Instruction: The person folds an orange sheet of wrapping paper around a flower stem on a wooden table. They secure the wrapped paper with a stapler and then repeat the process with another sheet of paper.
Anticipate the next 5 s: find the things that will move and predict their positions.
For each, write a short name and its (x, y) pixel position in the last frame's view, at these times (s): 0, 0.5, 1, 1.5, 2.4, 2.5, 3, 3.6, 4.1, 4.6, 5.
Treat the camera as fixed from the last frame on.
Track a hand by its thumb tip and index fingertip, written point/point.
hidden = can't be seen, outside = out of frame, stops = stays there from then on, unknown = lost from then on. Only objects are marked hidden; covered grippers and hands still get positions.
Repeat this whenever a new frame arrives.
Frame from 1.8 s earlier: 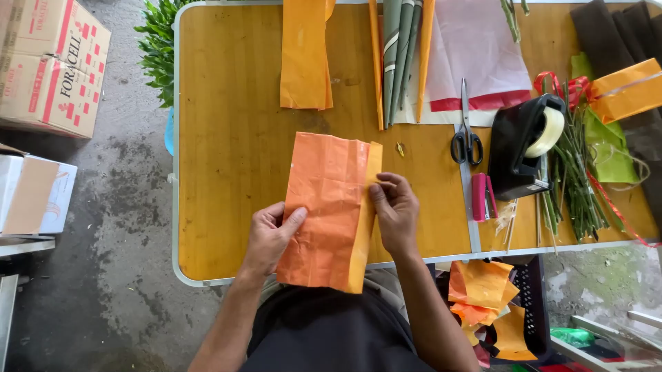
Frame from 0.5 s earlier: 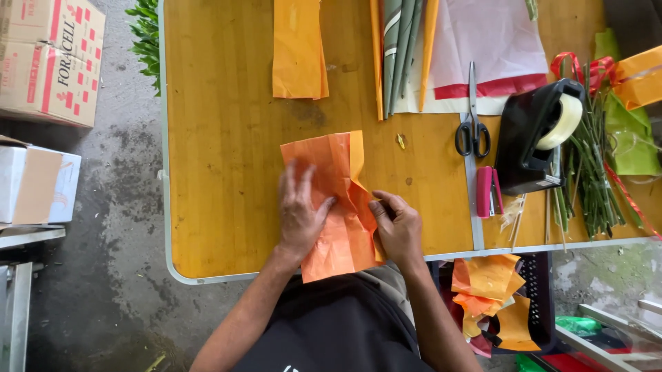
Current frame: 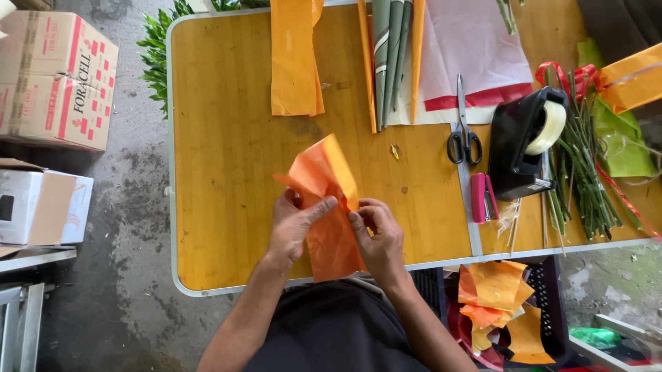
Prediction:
creased orange wrapping paper sheet: (327, 210) (324, 219) (320, 228) (319, 226) (326, 228) (326, 230) (315, 214) (316, 189) (304, 183) (302, 185) (310, 187)
left hand: (342, 201)/(316, 181) (345, 214)/(330, 203) (340, 216)/(329, 212) (336, 219)/(329, 216) (330, 217)/(323, 210) (326, 216)/(319, 211) (314, 199)/(304, 187) (291, 201)/(283, 228) (285, 197)/(284, 218) (273, 195)/(271, 223) (279, 193)/(277, 218)
right hand: (354, 213)/(358, 213) (357, 218)/(357, 218) (344, 211)/(337, 204) (341, 212)/(339, 202) (361, 201)/(353, 204) (361, 200)/(350, 200) (335, 223)/(341, 195) (364, 204)/(377, 175) (338, 222)/(368, 191) (361, 201)/(358, 212) (368, 202)/(365, 204)

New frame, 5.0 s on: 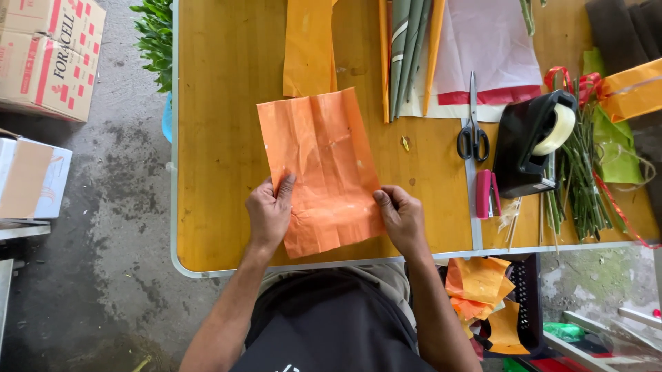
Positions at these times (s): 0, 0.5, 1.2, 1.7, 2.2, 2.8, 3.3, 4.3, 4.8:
creased orange wrapping paper sheet: (322, 173) (325, 183) (323, 181) (329, 172) (332, 181) (329, 183) (332, 184) stops
left hand: (291, 176)/(286, 202) (329, 185)/(329, 166) (344, 114)/(344, 96) (334, 205)/(329, 171) (343, 208)/(329, 173) (328, 188)/(320, 144) (335, 194)/(317, 149) stops
right hand: (379, 191)/(375, 193) (370, 217)/(377, 202) (369, 217)/(368, 215) (325, 209)/(316, 186) (332, 123)/(338, 100) (330, 152)/(327, 137) (342, 125)/(348, 106) (339, 119)/(344, 120) (348, 153)/(348, 141)

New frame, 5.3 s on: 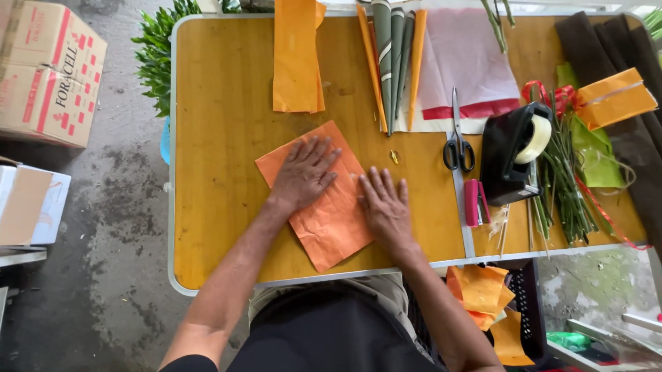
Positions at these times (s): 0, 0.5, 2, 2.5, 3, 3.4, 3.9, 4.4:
creased orange wrapping paper sheet: (323, 197) (318, 189) (322, 184) stops
small piece of clear tape: hidden hidden hidden (542, 168) (532, 191) (516, 205) (432, 208) (390, 217)
left hand: (338, 175)/(339, 153) (313, 167)/(304, 142) (367, 228)/(364, 191) (368, 227)/(365, 191) (367, 227)/(364, 191) (367, 226)/(363, 190) (362, 254)/(365, 215) (373, 245)/(367, 227)
right hand: (358, 197)/(361, 175) (343, 219)/(347, 195) (551, 191)/(548, 189) (541, 171)/(539, 175) (536, 195)/(531, 198) (512, 202)/(506, 207) (444, 213)/(435, 204) (403, 227)/(399, 205)

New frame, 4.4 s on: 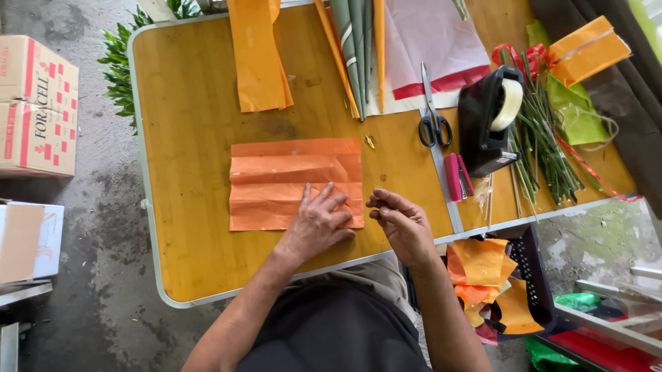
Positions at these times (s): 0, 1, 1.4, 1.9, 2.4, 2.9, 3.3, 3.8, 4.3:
creased orange wrapping paper sheet: (296, 184) (295, 175) (298, 175) (300, 177) (298, 186) (282, 185) stops
small piece of clear tape: (369, 205) (335, 196) (333, 196) (339, 200) (351, 212) hidden hidden hidden hidden
bunch of green stems: (544, 145) (544, 145) (544, 145) (544, 145) (544, 145) (544, 145) (552, 131) (583, 123) (560, 130)
left hand: (358, 234)/(350, 218) (333, 201)/(338, 203) (332, 205)/(335, 207) (343, 209)/(342, 206) (347, 218)/(349, 212) (352, 241)/(356, 237) (346, 232)/(345, 229) stops
right hand: (383, 213)/(377, 191) (346, 202)/(337, 197) (339, 206)/(335, 196) (341, 206)/(339, 190) (354, 215)/(373, 171) (479, 205)/(484, 195) (555, 169)/(558, 156) (584, 159)/(596, 153) (529, 136)/(533, 147)

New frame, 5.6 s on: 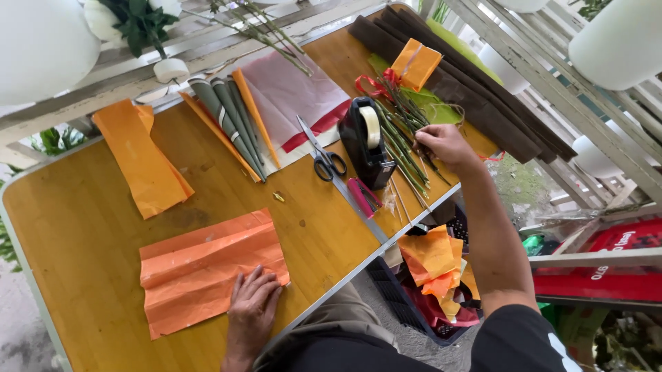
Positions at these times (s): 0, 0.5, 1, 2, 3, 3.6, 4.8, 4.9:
thin dark flower stem: (420, 143) (325, 218) (234, 296) (221, 343) (242, 336) stops
left hand: (280, 291)/(280, 285) (282, 286)/(277, 285) (277, 294)/(257, 284) (230, 338)/(232, 332) (247, 329)/(250, 328) (250, 328)/(254, 329) (253, 328)/(255, 324) (256, 326)/(255, 321)
right hand: (417, 136)/(413, 140) (333, 230)/(327, 215) (269, 271)/(264, 265) (286, 308)/(284, 285) (306, 297)/(303, 275) (299, 301)/(300, 282) (299, 305)/(286, 293) (298, 304)/(289, 294)

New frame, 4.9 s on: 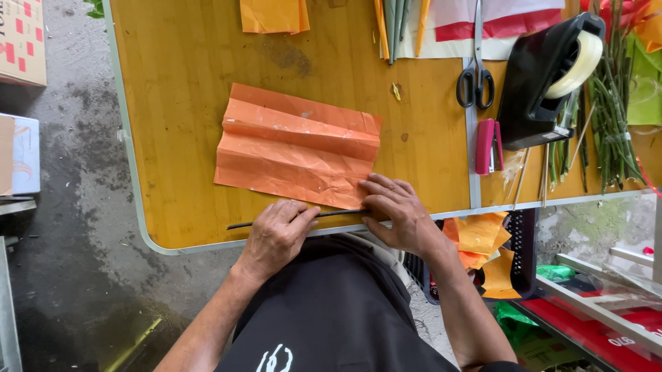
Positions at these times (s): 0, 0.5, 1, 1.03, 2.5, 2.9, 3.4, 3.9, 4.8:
thin dark flower stem: (299, 217) (298, 217) (299, 218) (299, 218) (302, 203) (302, 202) (302, 200) (306, 194) (302, 193)
left hand: (316, 217)/(317, 212) (313, 216)/(313, 215) (307, 217)/(304, 216) (307, 217)/(304, 216) (299, 204)/(301, 202) (293, 204)/(304, 201) (290, 198)/(298, 198) (277, 190)/(293, 193) (273, 189)/(289, 192)
right hand: (363, 219)/(361, 205) (358, 217)/(362, 205) (359, 215)/(360, 199) (359, 215)/(360, 197) (352, 178)/(353, 154) (354, 170)/(352, 153) (355, 172)/(355, 152) stops

